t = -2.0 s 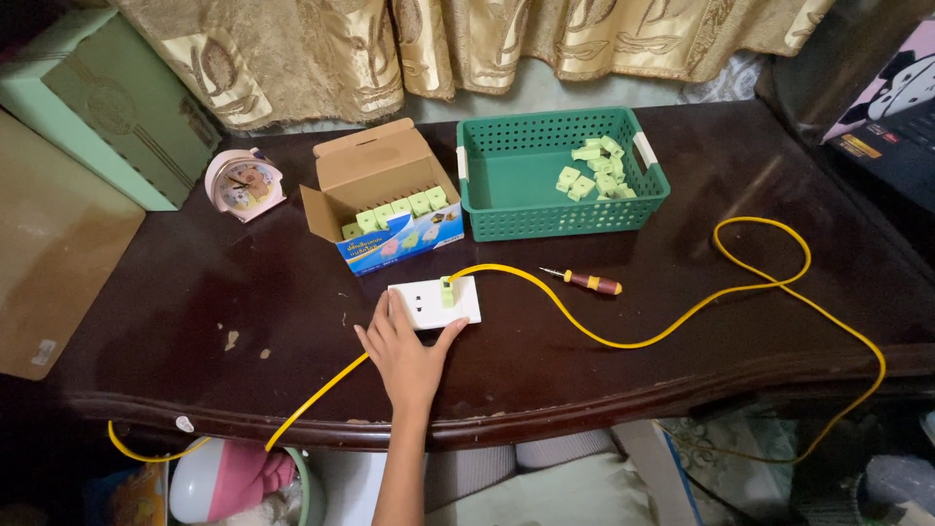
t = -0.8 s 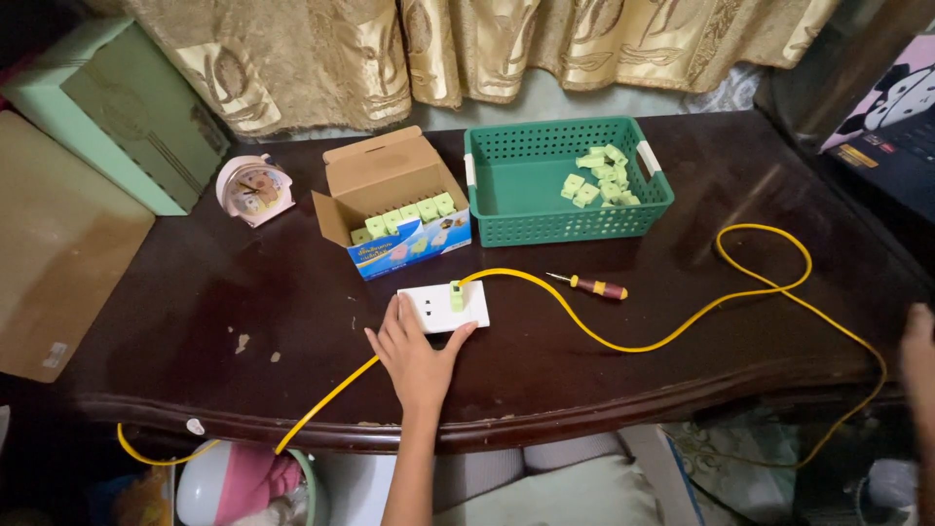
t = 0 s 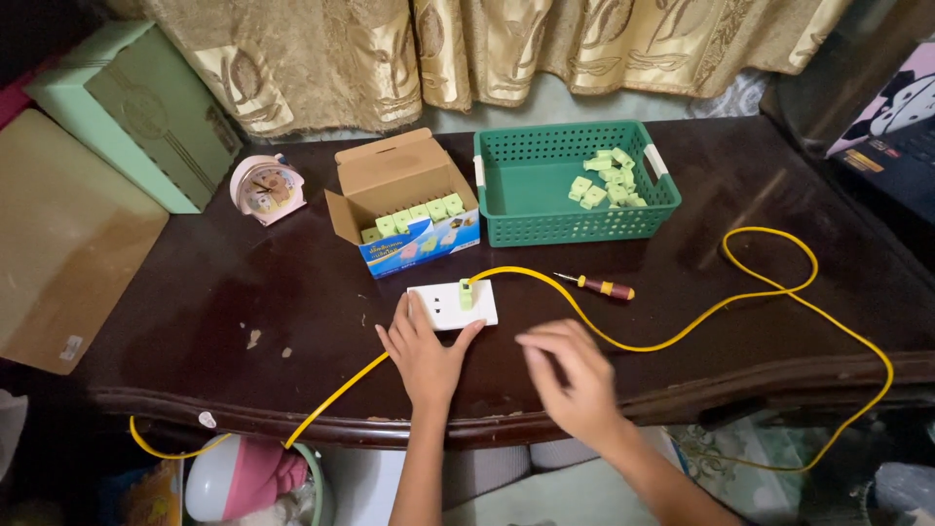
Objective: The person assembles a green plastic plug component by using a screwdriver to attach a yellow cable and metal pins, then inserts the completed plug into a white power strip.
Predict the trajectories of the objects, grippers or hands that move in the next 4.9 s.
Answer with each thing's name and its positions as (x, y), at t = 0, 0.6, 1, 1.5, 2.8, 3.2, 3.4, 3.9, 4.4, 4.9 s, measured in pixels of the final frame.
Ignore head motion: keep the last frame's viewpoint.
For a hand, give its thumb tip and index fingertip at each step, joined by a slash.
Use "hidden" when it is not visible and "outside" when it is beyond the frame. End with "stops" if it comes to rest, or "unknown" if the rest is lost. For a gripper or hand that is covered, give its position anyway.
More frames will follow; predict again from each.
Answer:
left hand: (482, 324)/(409, 291) (473, 332)/(411, 294) (470, 332)/(410, 295) (470, 334)/(411, 297) (468, 334)/(411, 297) (466, 337)/(410, 297) (465, 338)/(411, 298) (465, 342)/(411, 300) stops
right hand: (530, 348)/(520, 341) (458, 302)/(479, 286) (453, 307)/(465, 287) (452, 308)/(467, 287) (454, 307)/(470, 286) (452, 307)/(468, 288) (452, 307)/(467, 288) (455, 309)/(468, 292) (453, 313)/(466, 298) (450, 317)/(463, 303)

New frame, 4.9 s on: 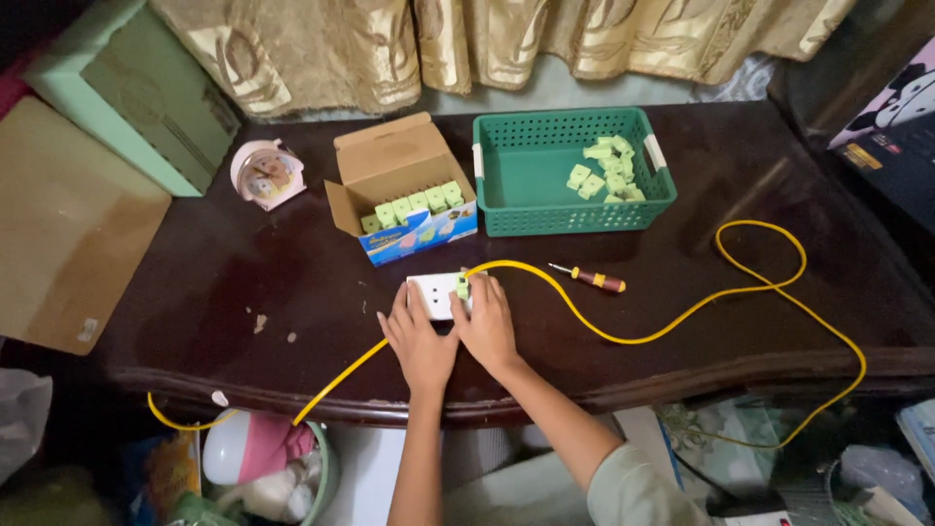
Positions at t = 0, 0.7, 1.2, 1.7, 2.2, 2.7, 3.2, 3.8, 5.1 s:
left hand: (462, 321)/(410, 283) (463, 323)/(409, 285) (467, 323)/(408, 285) (467, 324)/(409, 284) (467, 321)/(408, 283) (467, 320)/(408, 282) (468, 319)/(410, 281) (476, 316)/(406, 283) (480, 314)/(410, 282)
right hand: (451, 293)/(464, 279) (449, 299)/(461, 280) (453, 296)/(470, 280) (448, 298)/(463, 279) (449, 300)/(462, 279) (450, 296)/(459, 273) (452, 298)/(461, 273) (435, 423)/(436, 427) (582, 517)/(579, 519)

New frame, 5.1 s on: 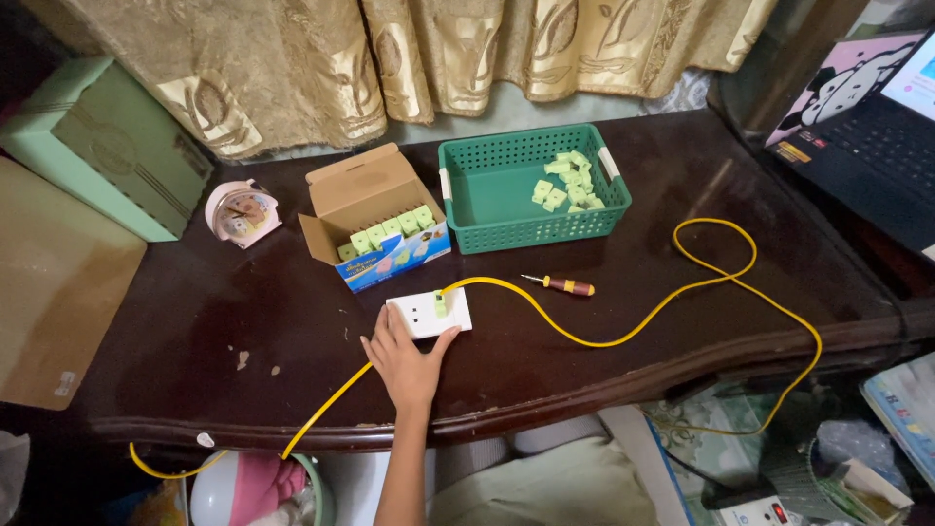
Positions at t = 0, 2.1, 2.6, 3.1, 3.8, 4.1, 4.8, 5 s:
left hand: (461, 329)/(390, 305) (462, 326)/(391, 302) (463, 325)/(391, 300) (460, 326)/(387, 301) (453, 326)/(380, 300) (448, 327)/(382, 299) (442, 331)/(381, 300) (441, 331)/(381, 300)

